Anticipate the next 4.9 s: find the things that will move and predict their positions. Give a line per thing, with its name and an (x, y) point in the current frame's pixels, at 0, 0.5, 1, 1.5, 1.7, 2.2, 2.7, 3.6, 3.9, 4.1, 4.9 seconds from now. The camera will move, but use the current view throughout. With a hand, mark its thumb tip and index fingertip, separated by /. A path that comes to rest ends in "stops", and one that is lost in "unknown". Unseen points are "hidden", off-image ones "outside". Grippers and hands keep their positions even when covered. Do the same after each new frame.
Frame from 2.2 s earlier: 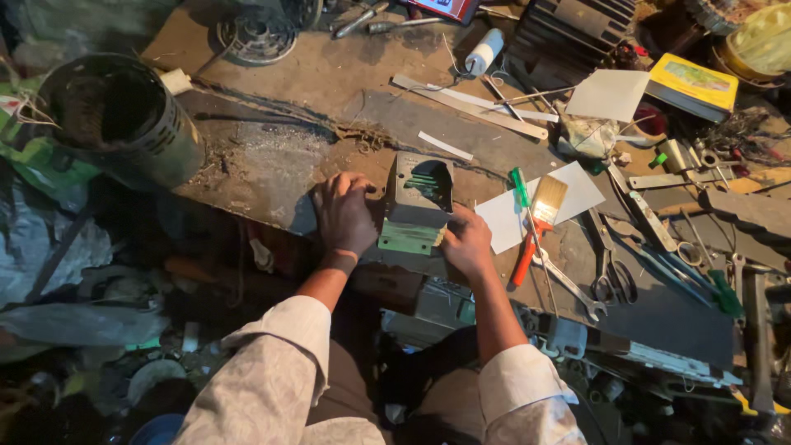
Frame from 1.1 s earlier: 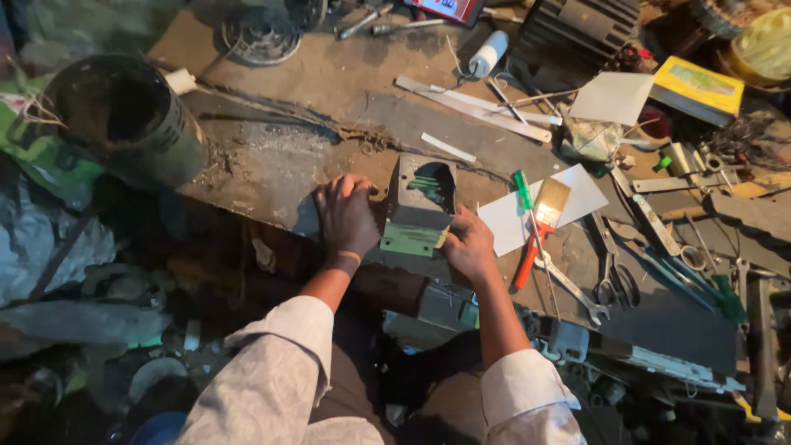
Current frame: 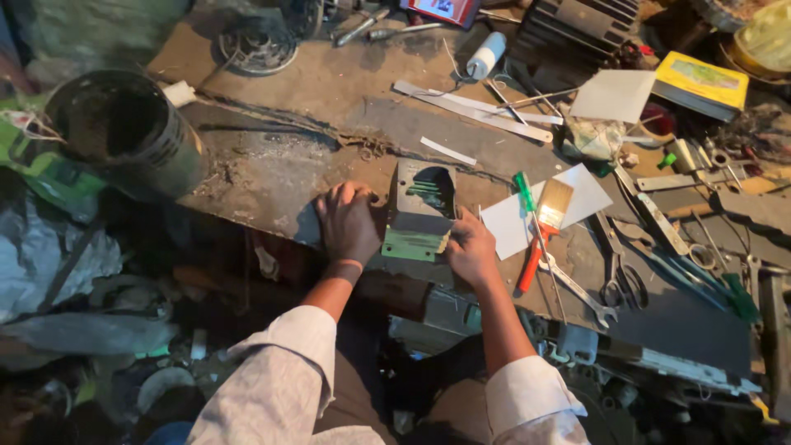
right hand: (448, 240)/(440, 222) (447, 238)/(440, 217) (451, 241)/(443, 225) (450, 238)/(449, 219) (446, 240)/(440, 218) (444, 242)/(439, 217) (447, 236)/(445, 204) (448, 240)/(439, 209) (451, 240)/(443, 203) (449, 241)/(433, 212) (446, 240)/(438, 214)

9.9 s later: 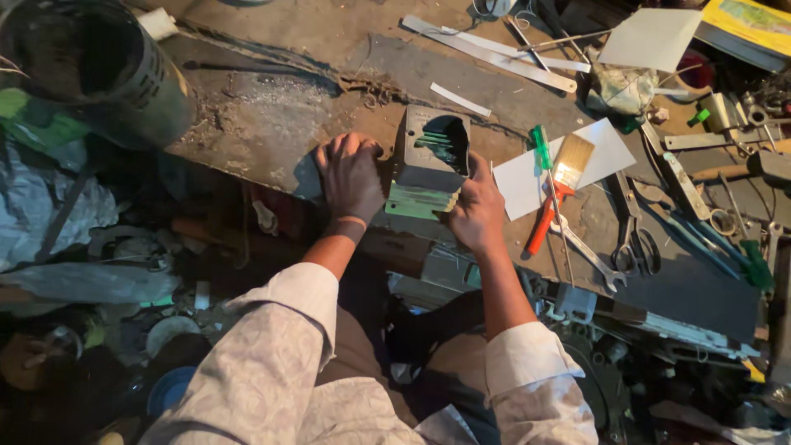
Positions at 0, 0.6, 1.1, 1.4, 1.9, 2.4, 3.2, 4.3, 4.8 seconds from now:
right hand: (451, 196)/(440, 168) (452, 191)/(450, 154) (448, 194)/(441, 165) (451, 193)/(448, 157) (456, 202)/(438, 169) (447, 191)/(444, 166) (449, 197)/(450, 156) (456, 197)/(446, 160) (448, 192)/(440, 162)

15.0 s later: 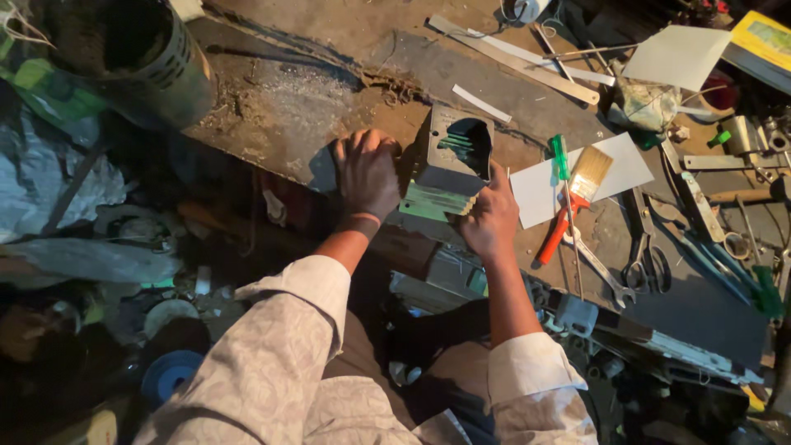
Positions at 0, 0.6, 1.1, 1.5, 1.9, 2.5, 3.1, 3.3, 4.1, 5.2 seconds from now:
right hand: (459, 200)/(458, 171) (460, 198)/(466, 166) (460, 198)/(459, 166) (458, 198)/(462, 166) (457, 195)/(458, 167) (461, 196)/(457, 166) (457, 199)/(455, 172) (459, 195)/(457, 164) (462, 195)/(469, 157) (472, 195)/(476, 180)

